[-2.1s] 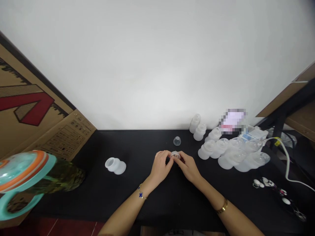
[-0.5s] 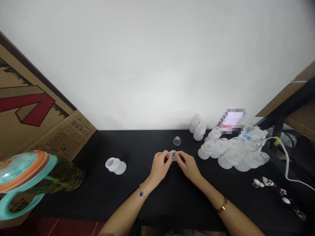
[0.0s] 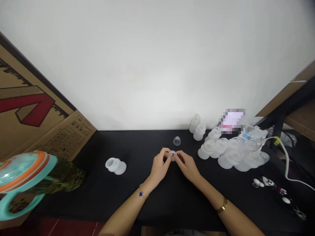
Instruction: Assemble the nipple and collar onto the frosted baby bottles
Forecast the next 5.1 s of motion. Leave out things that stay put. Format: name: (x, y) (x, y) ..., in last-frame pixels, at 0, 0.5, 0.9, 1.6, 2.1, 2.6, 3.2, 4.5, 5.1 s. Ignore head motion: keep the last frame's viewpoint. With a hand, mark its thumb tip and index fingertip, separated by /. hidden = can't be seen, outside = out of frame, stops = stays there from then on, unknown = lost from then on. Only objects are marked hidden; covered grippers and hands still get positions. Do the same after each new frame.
right hand: (175, 156)/(173, 158) (175, 156)/(173, 156) (174, 156)/(173, 158) (175, 157)/(174, 155) (175, 158)/(174, 156) (174, 159)/(172, 151) (176, 156)/(173, 151) (176, 157)/(174, 157) (176, 157)/(172, 156)

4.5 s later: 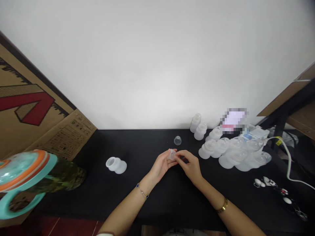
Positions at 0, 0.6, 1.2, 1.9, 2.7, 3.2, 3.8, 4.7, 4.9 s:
left hand: (170, 149)/(176, 150) (169, 148)/(175, 150) (169, 148)/(175, 151) (169, 148)/(176, 151) (174, 152)/(179, 154) (170, 150)/(175, 151) (174, 153)/(178, 154) (173, 153)/(176, 152) (175, 155)/(178, 152)
right hand: (176, 156)/(174, 157) (177, 157)/(173, 155) (177, 158)/(173, 157) (179, 156)/(175, 156) (179, 156)/(178, 157) (180, 158)/(176, 157) (180, 157)/(178, 157) (180, 150)/(178, 154) (179, 150)/(177, 154)

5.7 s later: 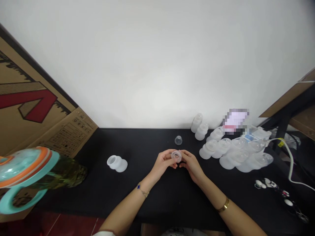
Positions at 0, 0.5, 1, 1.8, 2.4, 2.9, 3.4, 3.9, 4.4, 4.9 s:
left hand: (179, 159)/(179, 153) (179, 158)/(178, 153) (178, 157)/(177, 153) (176, 155)/(176, 150) (176, 155)/(176, 151) (175, 153)/(174, 147) (174, 157)/(175, 147) (174, 157)/(170, 152) (174, 157)/(170, 154) (174, 157)/(170, 156)
right hand: (179, 150)/(177, 154) (179, 150)/(178, 154) (181, 149)/(179, 154) (181, 149)/(180, 154) (181, 149)/(180, 154) (176, 154)/(176, 150) (176, 157)/(174, 154) stops

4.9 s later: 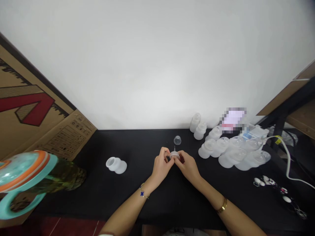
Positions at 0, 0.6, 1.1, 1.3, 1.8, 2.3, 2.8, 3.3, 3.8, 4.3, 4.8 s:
left hand: (173, 157)/(169, 156) (173, 157)/(169, 156) (172, 156)/(171, 154) (172, 155)/(172, 152) (172, 154)/(175, 149) (173, 155)/(175, 151) (173, 156)/(174, 154) (172, 156)/(173, 154) (172, 156)/(174, 153) (172, 155)/(174, 149) (173, 156)/(173, 152)

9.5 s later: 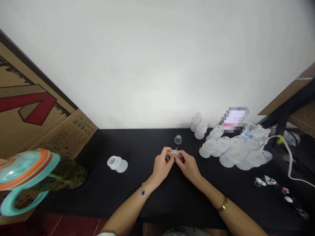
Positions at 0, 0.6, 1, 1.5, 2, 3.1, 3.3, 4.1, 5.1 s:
right hand: (175, 156)/(175, 158) (175, 156)/(176, 159) (175, 155)/(176, 159) (176, 153)/(173, 151) (175, 153)/(171, 150) (175, 153)/(170, 155) (175, 153)/(170, 155) (176, 153)/(171, 149) (176, 154)/(170, 153)

